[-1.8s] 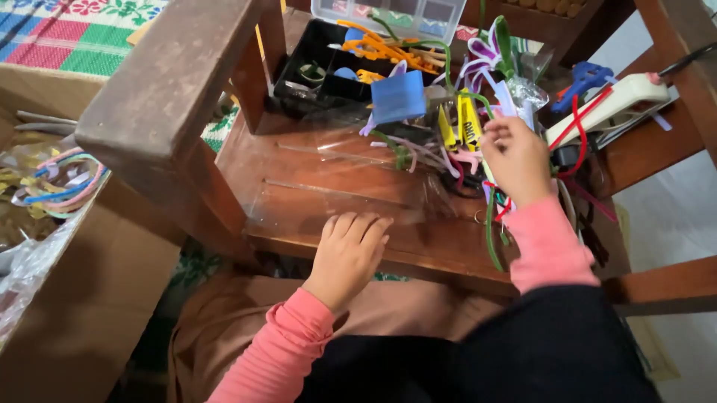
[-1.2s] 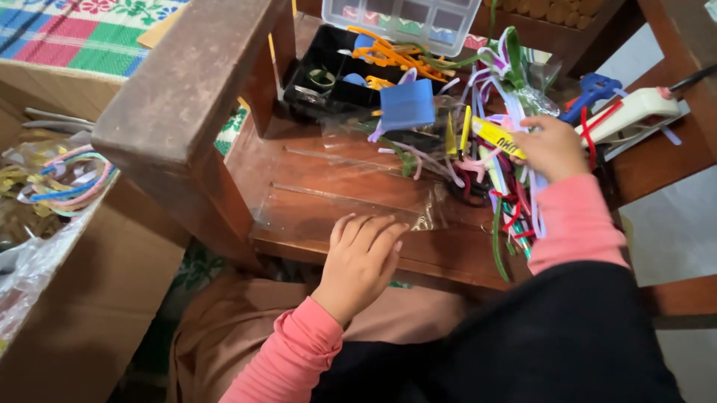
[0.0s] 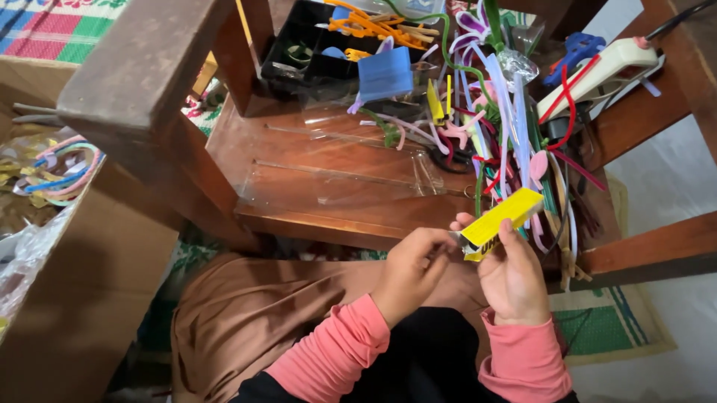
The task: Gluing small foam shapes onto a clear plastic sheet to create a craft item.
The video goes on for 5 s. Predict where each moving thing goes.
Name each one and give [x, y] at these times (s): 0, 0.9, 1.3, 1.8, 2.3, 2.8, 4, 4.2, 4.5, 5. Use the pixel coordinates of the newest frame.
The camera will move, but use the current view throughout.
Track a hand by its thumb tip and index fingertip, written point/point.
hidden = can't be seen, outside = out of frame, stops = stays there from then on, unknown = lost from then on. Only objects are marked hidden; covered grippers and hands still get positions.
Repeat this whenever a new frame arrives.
yellow UHU glue box: [501, 219] [529, 257] [541, 258] [568, 172] [450, 155] [450, 155] [450, 155] [452, 143] [470, 81] [451, 91]
yellow UHU glue tube: hidden hidden [472, 257] [435, 221] [411, 244] [432, 272] [412, 162] [407, 171] [407, 174] [473, 228]
small black glue cap: hidden hidden [458, 258] hidden hidden hidden [366, 184] [361, 191] [363, 195] [428, 238]
left hand: [449, 248]/[455, 243] [461, 275]/[474, 253] [446, 264]/[455, 253] [388, 242]/[389, 232] [363, 240]/[369, 232] [453, 221]/[455, 209] [380, 185]/[379, 175] [373, 193]/[372, 184] [373, 196]/[375, 186] [436, 245]/[421, 232]
right hand: [509, 222]/[486, 212] [494, 260]/[501, 245] [527, 259]/[531, 242] [545, 186]/[554, 171] [472, 173]/[475, 143] [478, 221]/[449, 223] [448, 169]/[465, 147] [452, 174]/[472, 137] [472, 108]/[497, 79] [474, 221]/[462, 224]

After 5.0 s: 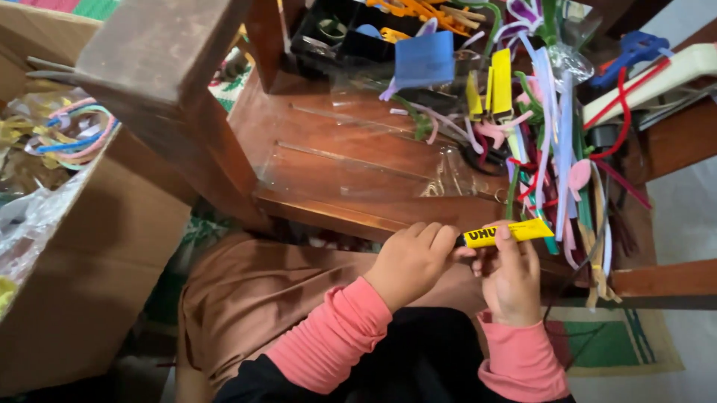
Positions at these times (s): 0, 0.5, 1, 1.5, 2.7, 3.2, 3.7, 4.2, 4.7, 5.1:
yellow UHU glue tube: [506, 233] [519, 249] [526, 256] [565, 255] [527, 234] [539, 241] [539, 255] [560, 251] [553, 250] [533, 249]
small black glue cap: [459, 241] [463, 246] [478, 256] [450, 242] hidden [317, 154] stops
left hand: [466, 248]/[451, 232] [471, 255]/[448, 246] [471, 250]/[456, 256] [442, 234]/[436, 257] [316, 158]/[316, 130] [363, 188]/[378, 161] [365, 212]/[363, 175] [294, 212]/[286, 173] [370, 212]/[380, 184] [377, 219]/[389, 196]
right hand: [507, 226]/[491, 226] [517, 246]/[502, 242] [528, 252]/[511, 250] [575, 253]/[561, 254] [554, 225]/[535, 246] [546, 237]/[532, 236] [546, 243]/[533, 238] [565, 244]/[547, 238] [560, 248]/[542, 244] [529, 244]/[518, 238]

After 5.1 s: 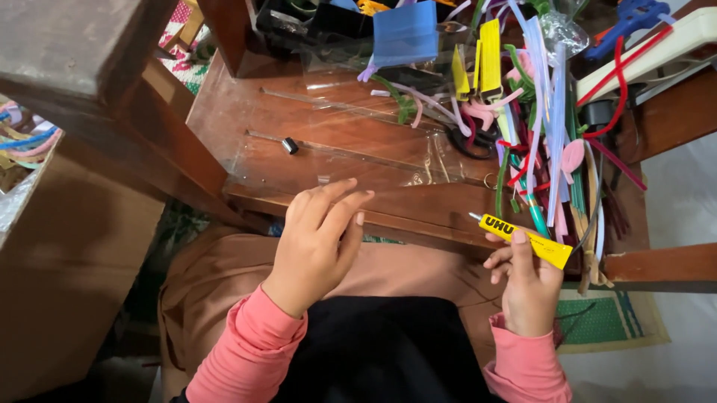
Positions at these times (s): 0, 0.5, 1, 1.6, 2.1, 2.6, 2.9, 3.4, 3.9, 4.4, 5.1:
yellow UHU glue tube: [524, 240] [524, 243] [516, 246] [531, 196] [583, 225] [576, 231] [563, 238] [547, 240] [553, 261] [557, 263] [546, 257]
small black glue cap: [289, 146] [289, 146] [289, 146] [289, 146] [289, 146] [280, 142] [437, 194] [502, 218] [502, 236] [510, 245] [500, 238]
left hand: [357, 217]/[369, 193] [353, 220]/[362, 198] [350, 221]/[359, 200] [341, 224]/[350, 201] [278, 166]/[273, 127] [287, 155]/[281, 125] [437, 211]/[449, 169] [491, 231]/[505, 210] [492, 240]/[500, 226] [506, 254]/[509, 208] [492, 248]/[504, 229]
right hand: [520, 234]/[508, 228] [515, 239]/[507, 234] [500, 240]/[507, 235] [521, 193]/[515, 205] [606, 232]/[569, 213] [598, 242]/[566, 229] [588, 244]/[561, 231] [569, 245]/[550, 237] [555, 263]/[543, 248] [565, 265]/[550, 249] [559, 257]/[540, 247]

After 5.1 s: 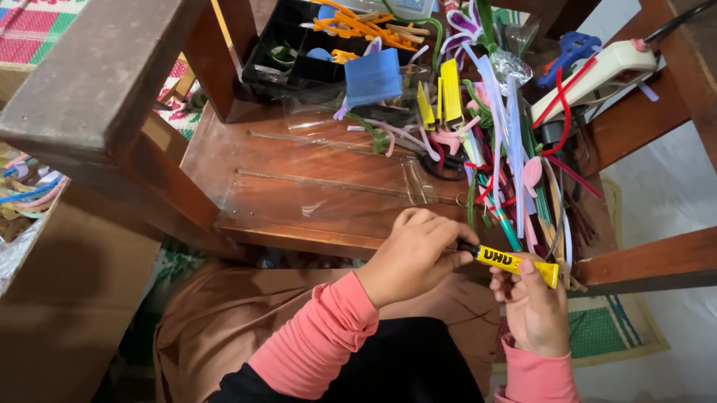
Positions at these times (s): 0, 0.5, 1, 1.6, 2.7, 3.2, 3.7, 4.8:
yellow UHU glue tube: [516, 265] [506, 264] [495, 272] [484, 278] [295, 161] [274, 153] stops
small black glue cap: [468, 249] [467, 256] [448, 253] [440, 258] [276, 196] [272, 186] stops
left hand: [463, 259]/[471, 240] [459, 260]/[468, 245] [449, 262]/[452, 246] [442, 266]/[441, 253] [284, 204]/[270, 191] [343, 206]/[328, 188] [417, 291]/[421, 298] unknown
right hand: [529, 264]/[512, 256] [522, 258]/[501, 265] [505, 285]/[503, 269] [488, 295]/[496, 271] [545, 294]/[545, 273] unknown

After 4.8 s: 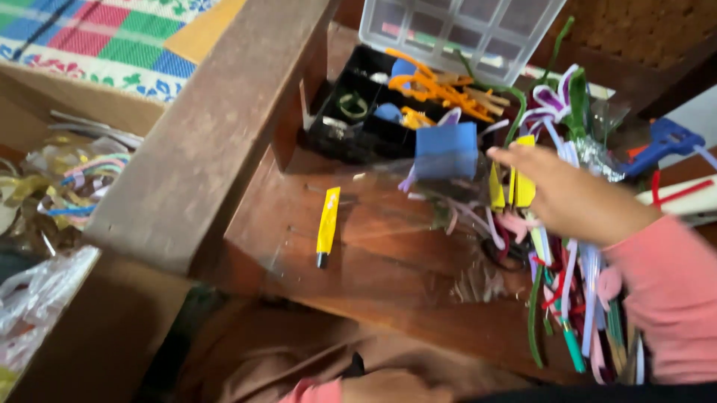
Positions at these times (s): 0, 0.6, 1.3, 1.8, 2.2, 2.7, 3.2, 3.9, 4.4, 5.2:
blue foam squares in clear plastic bag: [446, 152] [446, 152] [446, 152] [435, 178] [439, 196] [445, 196] [430, 205] stops
purple pipe cleaner petal: [448, 119] [448, 119] [448, 119] [448, 119] [448, 119] [448, 119] [445, 156] [470, 136] [480, 143] [480, 143]
round blue foam piece: [388, 113] [388, 113] [388, 113] [388, 113] [388, 113] [388, 113] [388, 113] [388, 113] [381, 129] [500, 93]
right hand: [534, 202]/[496, 150] [547, 175]/[530, 153] [492, 144]/[485, 137] [463, 179]/[465, 132] [482, 198]/[474, 186] [477, 180]/[480, 183] [463, 159]/[452, 150] [507, 126]/[501, 120] [393, 136]/[388, 120] [519, 101]/[516, 76]

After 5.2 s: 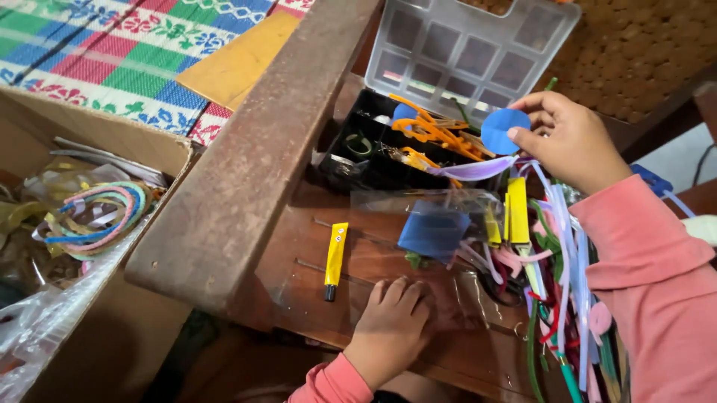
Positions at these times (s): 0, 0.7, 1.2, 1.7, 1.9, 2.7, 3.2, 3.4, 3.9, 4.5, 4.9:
round blue foam piece: [505, 131] [563, 385] outside outside outside [522, 400] [519, 400] [526, 398] [538, 395] [562, 378] [522, 353]
left hand: [430, 325]/[432, 301] [437, 324]/[437, 293] [425, 323]/[439, 304] outside outside [411, 372]/[413, 338] [411, 370]/[414, 340] [411, 372]/[414, 340] [412, 372]/[415, 341] [410, 373]/[415, 343] [411, 381]/[415, 349]
right hand: [519, 137]/[516, 114] [563, 385]/[570, 363] outside/[564, 392] outside outside outside/[525, 389] outside/[521, 388] [527, 402]/[529, 387] outside/[545, 370] [564, 386]/[558, 368] [528, 361]/[522, 336]

